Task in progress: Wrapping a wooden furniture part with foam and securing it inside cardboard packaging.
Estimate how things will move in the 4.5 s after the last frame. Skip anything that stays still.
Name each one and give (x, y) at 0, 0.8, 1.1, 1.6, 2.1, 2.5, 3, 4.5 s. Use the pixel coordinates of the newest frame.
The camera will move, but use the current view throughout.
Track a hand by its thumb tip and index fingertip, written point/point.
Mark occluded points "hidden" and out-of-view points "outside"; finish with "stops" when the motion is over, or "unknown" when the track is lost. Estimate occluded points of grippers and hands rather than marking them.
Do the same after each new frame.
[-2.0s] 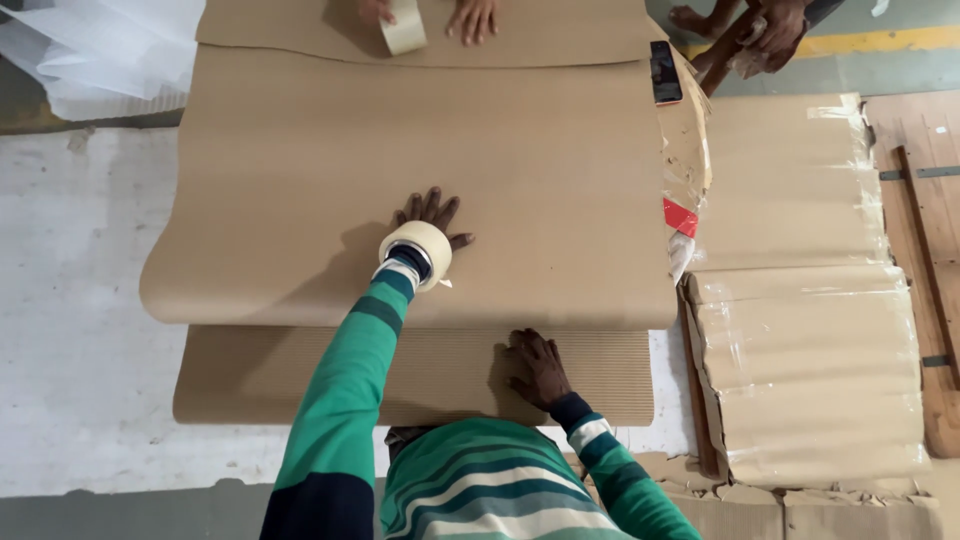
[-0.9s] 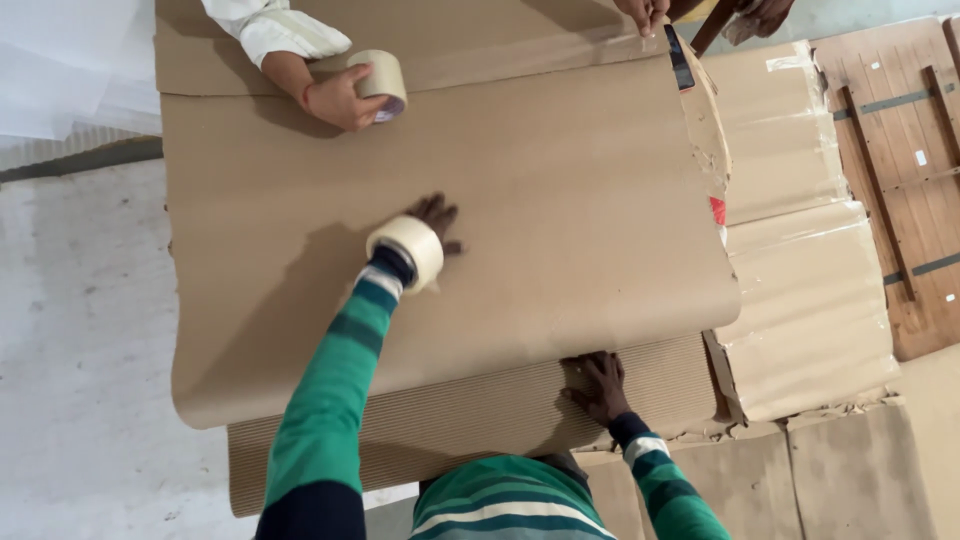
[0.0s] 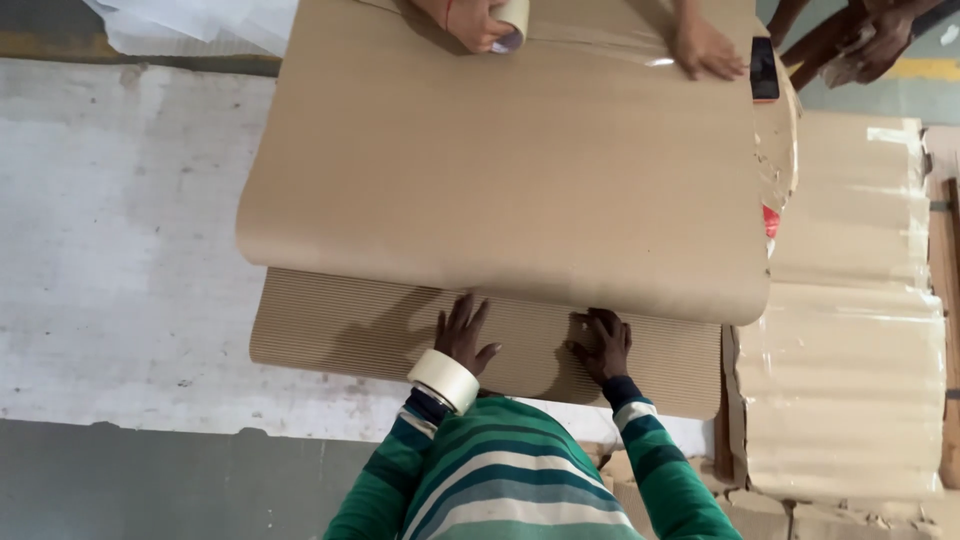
left hand: (500, 347)/(487, 300) (487, 376)/(475, 326) (489, 378)/(476, 328) (492, 376)/(477, 328) (492, 377)/(478, 328) (493, 376)/(479, 327) (493, 376)/(479, 325) (476, 381)/(480, 346)

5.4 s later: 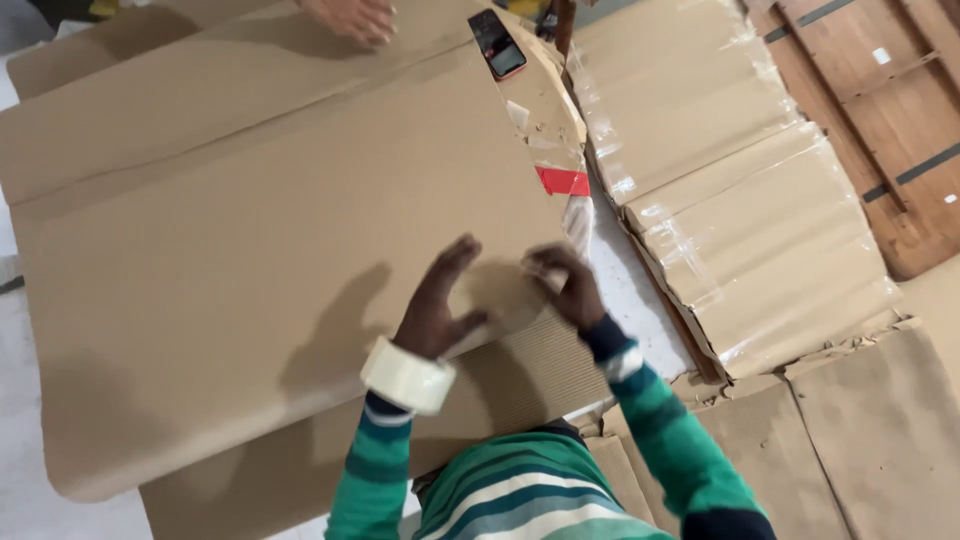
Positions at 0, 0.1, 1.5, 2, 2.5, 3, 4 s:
large brown corrugated cardboard sheet: (282, 247) (282, 247) (309, 201) (301, 210) (293, 201) (301, 200) (290, 188)
left hand: (488, 323)/(478, 248) (500, 290)/(478, 228) (496, 272)/(467, 213) (496, 272)/(466, 215) (495, 275)/(465, 220) (491, 273)/(462, 218) (486, 271)/(460, 214)
right hand: (530, 276)/(531, 256) (546, 232)/(554, 208) (491, 88)/(483, 95) (483, 109)/(473, 106) (480, 81)/(466, 88) (486, 95)/(469, 99) (503, 126)/(488, 131)

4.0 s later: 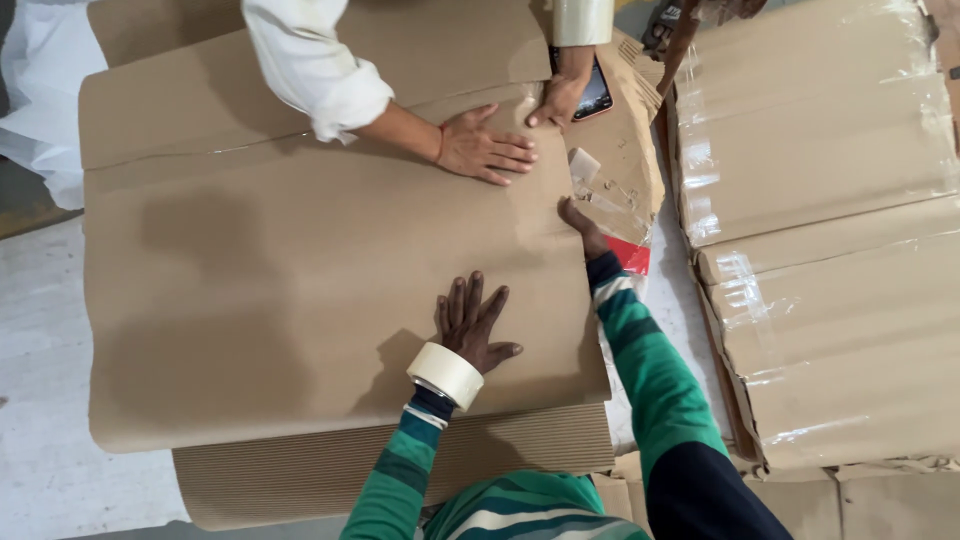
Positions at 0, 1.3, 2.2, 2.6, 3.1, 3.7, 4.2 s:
large brown corrugated cardboard sheet: (333, 258) (323, 272) (332, 278) (339, 277) (329, 274) (328, 279) (322, 277)
right hand: (566, 197)/(550, 195) (582, 287)/(564, 288) (588, 340)/(568, 334) (578, 334)/(569, 327) (566, 257)/(564, 249) (566, 255)/(568, 260) (523, 255)/(559, 223)

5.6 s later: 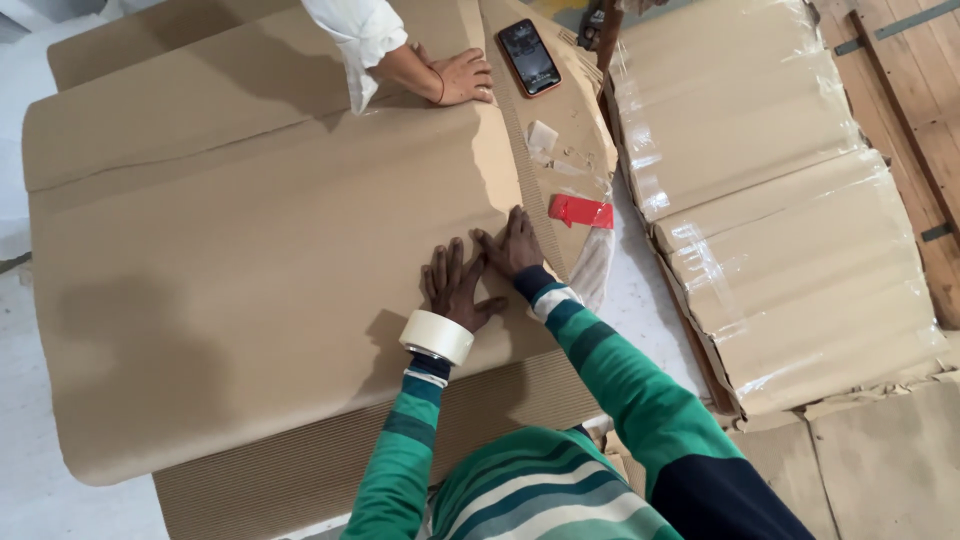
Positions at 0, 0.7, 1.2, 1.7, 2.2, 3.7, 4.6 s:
large brown corrugated cardboard sheet: (279, 247) (280, 244) (286, 241) (290, 228) (289, 224) (263, 243) (277, 245)
left hand: (504, 303)/(480, 250) (502, 299)/(482, 227) (505, 301)/(495, 217) (503, 300)/(501, 215) (510, 308)/(504, 221) (498, 299)/(488, 214) (498, 300)/(497, 241)
right hand: (474, 232)/(516, 202) (489, 254)/(507, 237) (461, 190)/(503, 163) (455, 155)/(482, 163) (447, 128)/(459, 120) (484, 225)/(477, 237) (501, 332)/(545, 299)

